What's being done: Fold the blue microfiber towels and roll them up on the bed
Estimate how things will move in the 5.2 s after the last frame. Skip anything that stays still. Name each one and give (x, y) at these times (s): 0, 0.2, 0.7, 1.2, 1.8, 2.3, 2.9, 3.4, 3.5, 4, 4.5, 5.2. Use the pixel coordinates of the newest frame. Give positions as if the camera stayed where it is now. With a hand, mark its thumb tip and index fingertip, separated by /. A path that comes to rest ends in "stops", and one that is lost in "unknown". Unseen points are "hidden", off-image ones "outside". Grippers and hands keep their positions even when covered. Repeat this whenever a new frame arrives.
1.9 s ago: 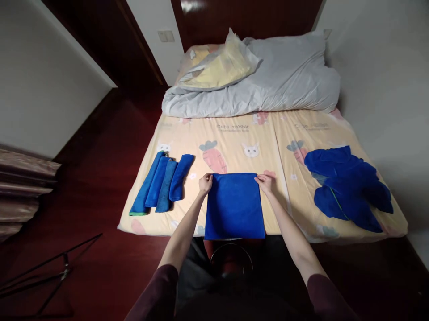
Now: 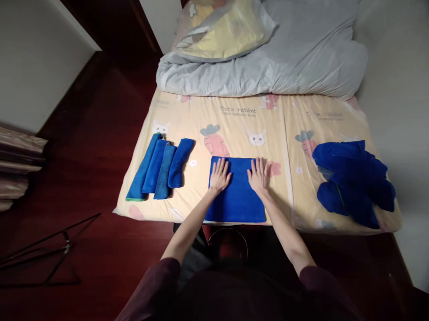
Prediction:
blue microfiber towel: (237, 189) (235, 188) (236, 193) (236, 194) (236, 194) (236, 200) (236, 196) (236, 192) stops
left hand: (230, 174)/(228, 162) (229, 197)/(229, 185) (210, 233)/(208, 218) (208, 232)/(204, 218) (208, 218)/(205, 223) (208, 227)/(208, 223) (208, 220)/(207, 217) (209, 214)/(207, 210) (207, 212)/(206, 209) stops
right hand: (248, 172)/(251, 161) (242, 193)/(242, 182) (262, 229)/(264, 215) (265, 232)/(265, 220) (263, 223)/(262, 223) (265, 228)/(264, 221) (262, 223)/(263, 220) (261, 214)/(262, 209) (261, 214)/(262, 210) (262, 214)/(262, 216) (262, 210)/(261, 211) (262, 210)/(262, 211)

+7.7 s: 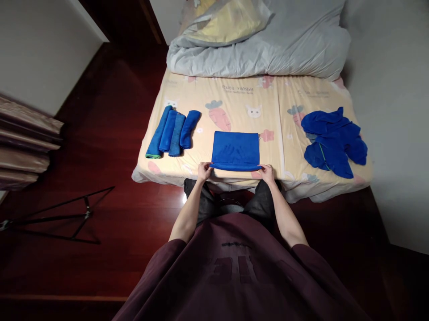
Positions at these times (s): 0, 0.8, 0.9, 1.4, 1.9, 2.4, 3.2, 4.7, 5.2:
left hand: (212, 167)/(213, 164) (210, 164)/(210, 167) (211, 164)/(210, 167) (212, 164)/(211, 166) (211, 165)/(210, 164) (222, 171)/(225, 160) (216, 164)/(223, 159) (213, 161)/(212, 161) (212, 163)/(212, 164)
right hand: (260, 169)/(258, 166) (261, 166)/(260, 170) (260, 166)/(260, 170) (260, 166)/(260, 169) (260, 165)/(261, 167) (248, 172)/(246, 164) (255, 169)/(252, 160) (256, 164)/(257, 165) (255, 164)/(258, 166)

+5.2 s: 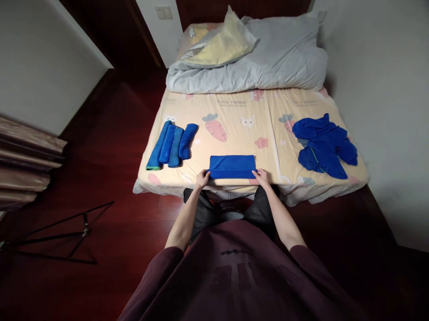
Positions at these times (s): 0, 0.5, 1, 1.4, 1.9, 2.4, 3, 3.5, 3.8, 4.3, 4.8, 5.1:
left hand: (210, 172)/(210, 172) (211, 173)/(210, 173) (210, 173)/(209, 172) (211, 174)/(209, 173) (209, 173)/(209, 173) (210, 172)/(209, 171) (225, 183)/(225, 174) (219, 175)/(224, 167) (213, 173)/(220, 167) (211, 176)/(213, 172) (209, 171)/(209, 170) (209, 169)/(209, 169)
right hand: (252, 170)/(254, 173) (253, 172)/(254, 173) (253, 172)/(255, 173) (253, 172)/(254, 173) (253, 171)/(254, 173) (253, 171)/(255, 172) (246, 182)/(241, 174) (251, 177)/(245, 167) (253, 174)/(247, 166) (253, 174)/(249, 170) (252, 169)/(253, 166) (253, 168)/(254, 166)

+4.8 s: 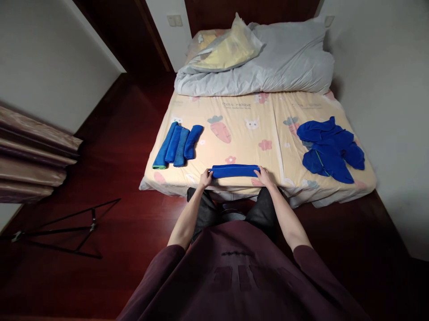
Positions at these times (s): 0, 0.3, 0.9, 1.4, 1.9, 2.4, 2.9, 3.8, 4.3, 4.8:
blue microfiber towel: (235, 171) (236, 172) (236, 172) (236, 170) (236, 170) (231, 170) (229, 168) (197, 149) (177, 149) (181, 152)
left hand: (212, 172)/(212, 171) (212, 169)/(212, 170) (212, 168)/(212, 169) (229, 177)/(230, 167) (222, 172)/(228, 165) (214, 179)/(211, 175) (231, 165)/(230, 168) (193, 148)/(191, 140) (174, 145)/(170, 140) (176, 146)/(171, 140)
right hand: (255, 171)/(256, 168) (256, 169)/(257, 168) (256, 169)/(256, 170) (242, 172)/(242, 165) (242, 169)/(241, 164) (243, 170)/(241, 165) (244, 175)/(241, 166) (190, 163)/(194, 157) unknown

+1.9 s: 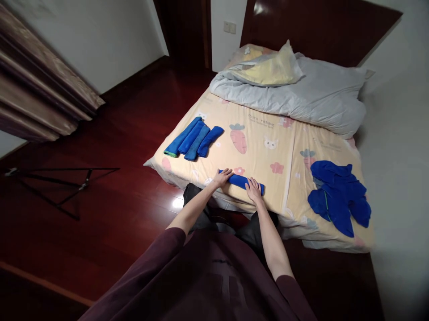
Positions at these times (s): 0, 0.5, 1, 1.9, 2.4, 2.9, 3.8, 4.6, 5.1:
blue microfiber towel: (241, 182) (235, 181) (234, 179) (210, 151) (190, 143) (193, 146) (190, 145) (200, 144) (202, 147)
left hand: (227, 180)/(235, 175) (217, 185)/(216, 179) (240, 177)/(237, 179) (213, 151)/(213, 143) (196, 141)/(193, 136) (196, 142)/(194, 135) (195, 141)/(193, 131) (202, 168)/(205, 161) (214, 223)/(219, 220)
right hand: (247, 184)/(247, 178) (248, 185)/(248, 180) (248, 190)/(247, 181) (203, 163)/(208, 157) unknown

